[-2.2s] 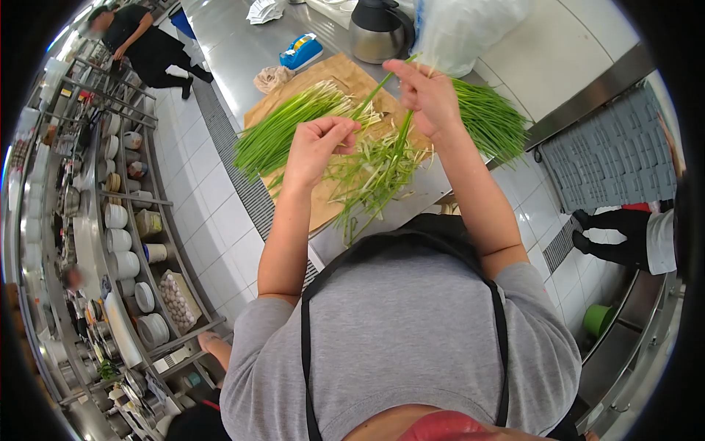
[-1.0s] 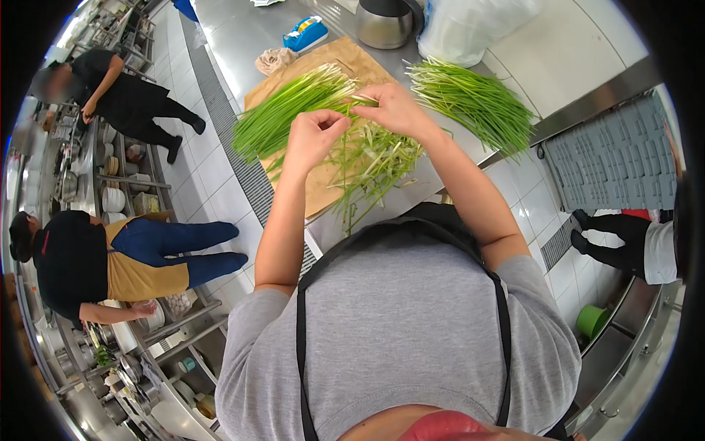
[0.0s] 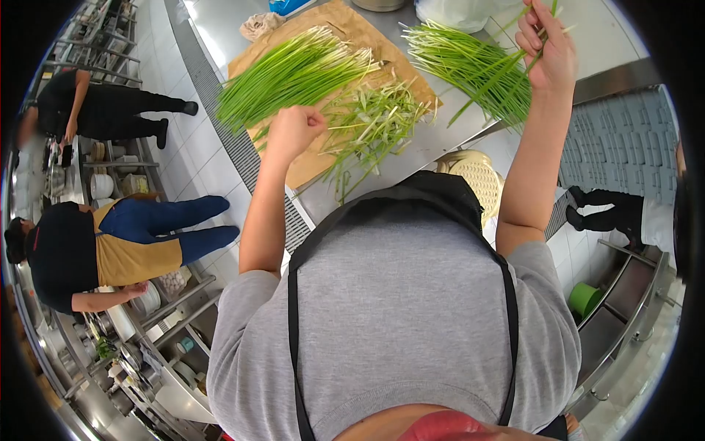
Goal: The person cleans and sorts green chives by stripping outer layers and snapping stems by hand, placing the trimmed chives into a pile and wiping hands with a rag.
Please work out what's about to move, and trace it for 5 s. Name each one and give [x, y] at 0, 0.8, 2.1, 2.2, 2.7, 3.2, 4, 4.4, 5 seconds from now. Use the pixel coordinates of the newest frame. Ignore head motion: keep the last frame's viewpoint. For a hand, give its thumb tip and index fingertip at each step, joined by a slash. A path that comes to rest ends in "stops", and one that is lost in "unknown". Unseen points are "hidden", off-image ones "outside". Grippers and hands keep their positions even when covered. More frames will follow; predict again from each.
small bunch of green chives: [513, 64] [446, 78] [412, 71] [425, 66] [501, 64] [501, 55] hidden hidden hidden
green chive stalk: hidden hidden hidden hidden hidden [361, 50] [366, 64] [353, 72] [332, 70]
left hand: [322, 125]/[318, 120] [357, 75]/[353, 72] [368, 67]/[367, 71] [373, 89]/[371, 92] [344, 77]/[344, 72] [347, 59]/[344, 57] [352, 76]/[354, 65] [349, 79]/[348, 79] [326, 75]/[333, 65]
right hand: [542, 3]/[528, 2] [427, 27]/[422, 33] [392, 14]/[381, 19] [419, 1]/[404, 3] [502, 2]/[496, 14] [453, 38]/[449, 24] [379, 60]/[372, 58] [379, 56]/[382, 51] [348, 69]/[351, 68]

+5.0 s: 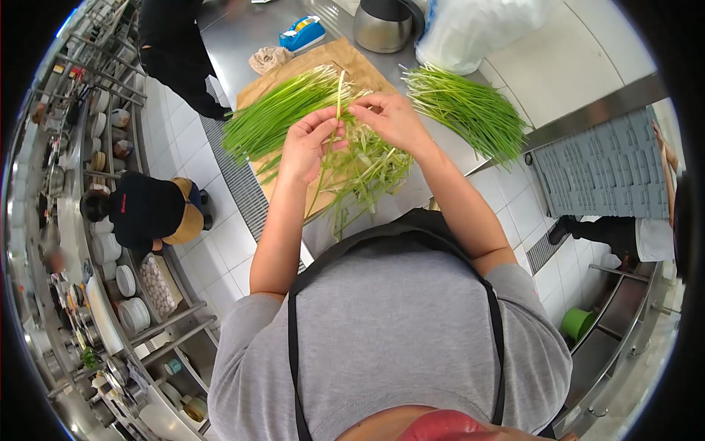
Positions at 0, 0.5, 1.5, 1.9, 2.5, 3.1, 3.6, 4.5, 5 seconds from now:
beige rag: [270, 60] [270, 60] [270, 60] [270, 60] [270, 60] [270, 60] [270, 60] [274, 54] [359, 76]
green chive stalk: [338, 114] [334, 109] [428, 69] [498, 77] hidden hidden hidden hidden hidden
left hand: [332, 118]/[339, 109] [335, 105]/[338, 101] [343, 140]/[348, 146] [347, 164]/[336, 167] [352, 161]/[338, 169] [355, 153]/[352, 157] [339, 169]/[332, 159] [274, 59]/[266, 56] [388, 23]/[387, 25]
right hand: [353, 114]/[355, 112] [342, 121]/[346, 118] [459, 51]/[452, 49] [483, 40]/[480, 41] [380, 108]/[387, 108] [369, 139]/[356, 133] [380, 148]/[371, 133] [413, 85]/[417, 87] [388, 42]/[375, 32]

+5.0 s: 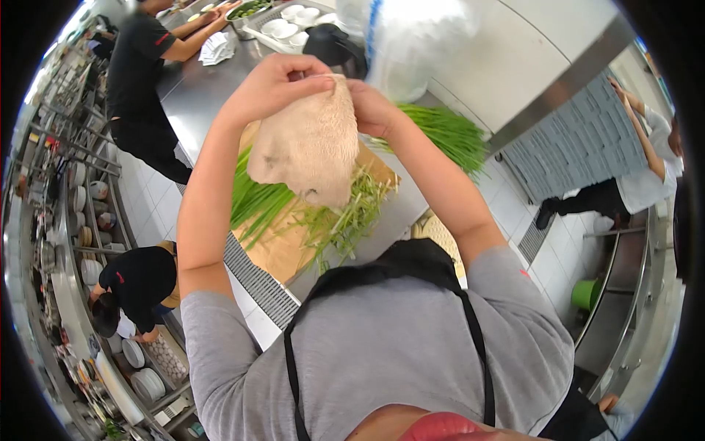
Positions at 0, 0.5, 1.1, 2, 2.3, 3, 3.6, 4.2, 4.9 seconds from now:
beige rag: [308, 143] [407, 157] [517, 195] [419, 154] [412, 149] [538, 156] [516, 171] [452, 164] [405, 146]
green chive stalk: hidden hidden [398, 106] [402, 118] [428, 102] [416, 131] hidden hidden hidden
green chive stalk: hidden hidden hidden hidden hidden hidden hidden [414, 110] [386, 149]
left hand: [324, 84]/[325, 84] [404, 93]/[396, 92] [392, 100]/[392, 99] [411, 134]/[411, 134] [391, 155]/[389, 155] [402, 151]/[398, 144] [398, 113]/[399, 108] [401, 106]/[398, 100] [377, 155]/[371, 151]
right hand: [330, 98]/[316, 89] [415, 150]/[393, 145] [507, 184]/[500, 172] [420, 133]/[412, 127] [420, 121]/[411, 118] [566, 161]/[551, 137] [537, 166]/[523, 147] [464, 152]/[450, 139] [416, 121]/[404, 117]

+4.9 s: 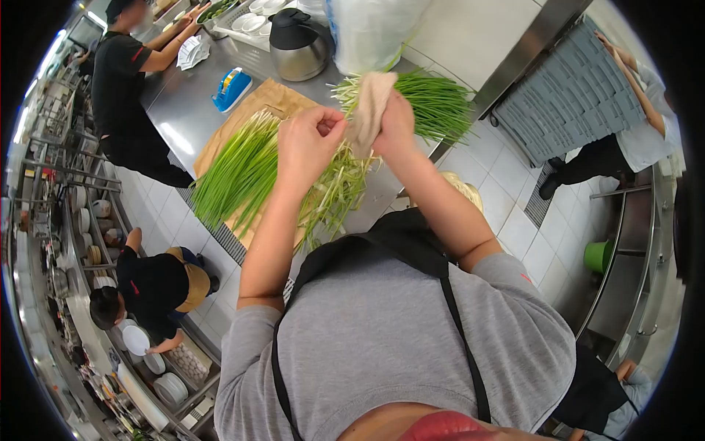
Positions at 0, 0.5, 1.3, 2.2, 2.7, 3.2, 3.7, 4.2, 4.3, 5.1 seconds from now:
beige rag: [371, 110] [489, 70] [496, 118] [445, 128] [405, 142] [379, 165] [380, 164] [374, 158] stops
green chive stalk: [352, 117] [288, 113] [400, 96] hidden hidden hidden hidden hidden hidden hidden
green chive stalk: hidden hidden hidden hidden hidden hidden [287, 164] [303, 154] [310, 153] [369, 142]
left hand: [343, 123]/[336, 120] [282, 142]/[277, 139] [390, 104]/[393, 102] [273, 140]/[269, 137] [250, 178]/[246, 169] [336, 182]/[331, 179] [284, 170]/[281, 167] [296, 163]/[298, 165] [303, 166]/[305, 168] [265, 188]/[263, 180]
right hand: [382, 84]/[369, 83] [517, 56]/[501, 47] [518, 111]/[505, 98] [472, 111]/[451, 103] [418, 114]/[408, 114] [382, 145]/[388, 140] [383, 145]/[393, 138] [339, 140]/[335, 139] [324, 142]/[320, 144] [397, 88]/[394, 77]

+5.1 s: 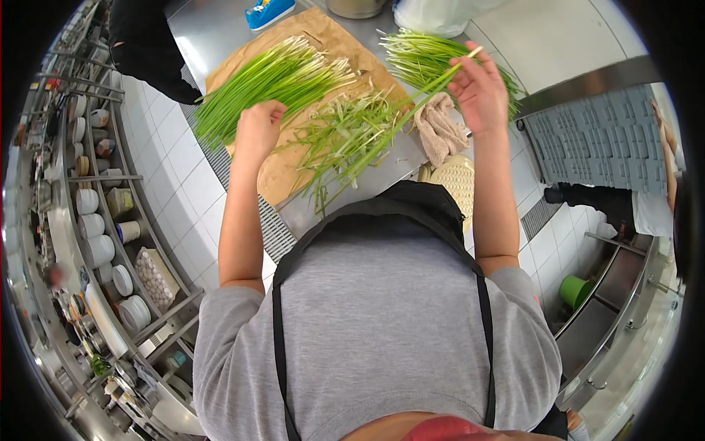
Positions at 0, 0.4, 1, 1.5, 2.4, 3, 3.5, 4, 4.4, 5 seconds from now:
green chive stalk: [419, 101] [438, 63] [332, 90] [383, 69] [459, 59] hidden hidden hidden hidden hidden
green chive stalk: hidden hidden hidden hidden hidden hidden hidden hidden [321, 94] [337, 96]
left hand: [283, 118]/[283, 109] [371, 73]/[376, 71] [332, 101]/[340, 103] [334, 122]/[340, 127] [302, 101]/[299, 95] [298, 109]/[294, 105] [295, 109]/[290, 104] [293, 112]/[288, 107] [315, 100]/[313, 97] [329, 92]/[330, 92]
right hand: [469, 59]/[467, 47] [473, 26]/[485, 5] [368, 91]/[368, 86] [465, 14]/[455, 8] [419, 35]/[417, 31] [421, 24]/[421, 26] [425, 53]/[425, 50] [419, 50]/[421, 51] [363, 88]/[367, 84] [351, 85]/[349, 89]

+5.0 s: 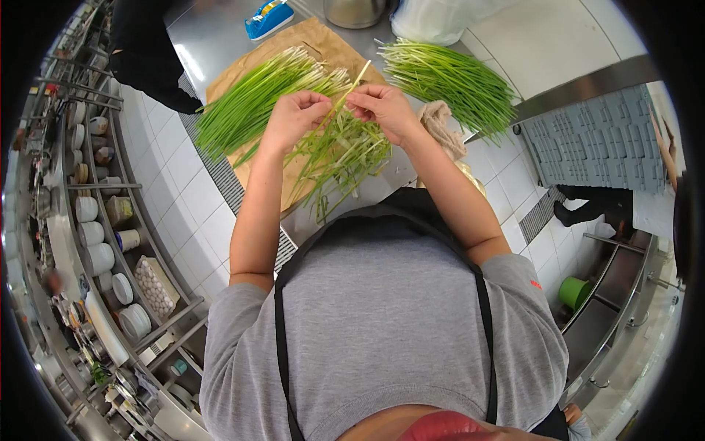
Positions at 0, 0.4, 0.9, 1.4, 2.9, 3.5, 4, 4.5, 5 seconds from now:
green chive stalk: [337, 107] [349, 111] [348, 113] [486, 49] hidden hidden hidden hidden hidden
left hand: [329, 104]/[330, 104] [342, 108]/[342, 105] [348, 121]/[351, 127] [308, 151]/[308, 152] [298, 139]/[296, 138] [298, 140]/[295, 139] [299, 135]/[296, 135] [296, 116]/[293, 113] [324, 114]/[320, 114]
right hand: [351, 97]/[349, 100] [362, 101]/[362, 106] [390, 84]/[382, 83] [555, 59]/[548, 50] [437, 84]/[438, 82] [459, 78]/[461, 76] [393, 88]/[397, 88] [382, 82]/[388, 78] [367, 108]/[368, 102]

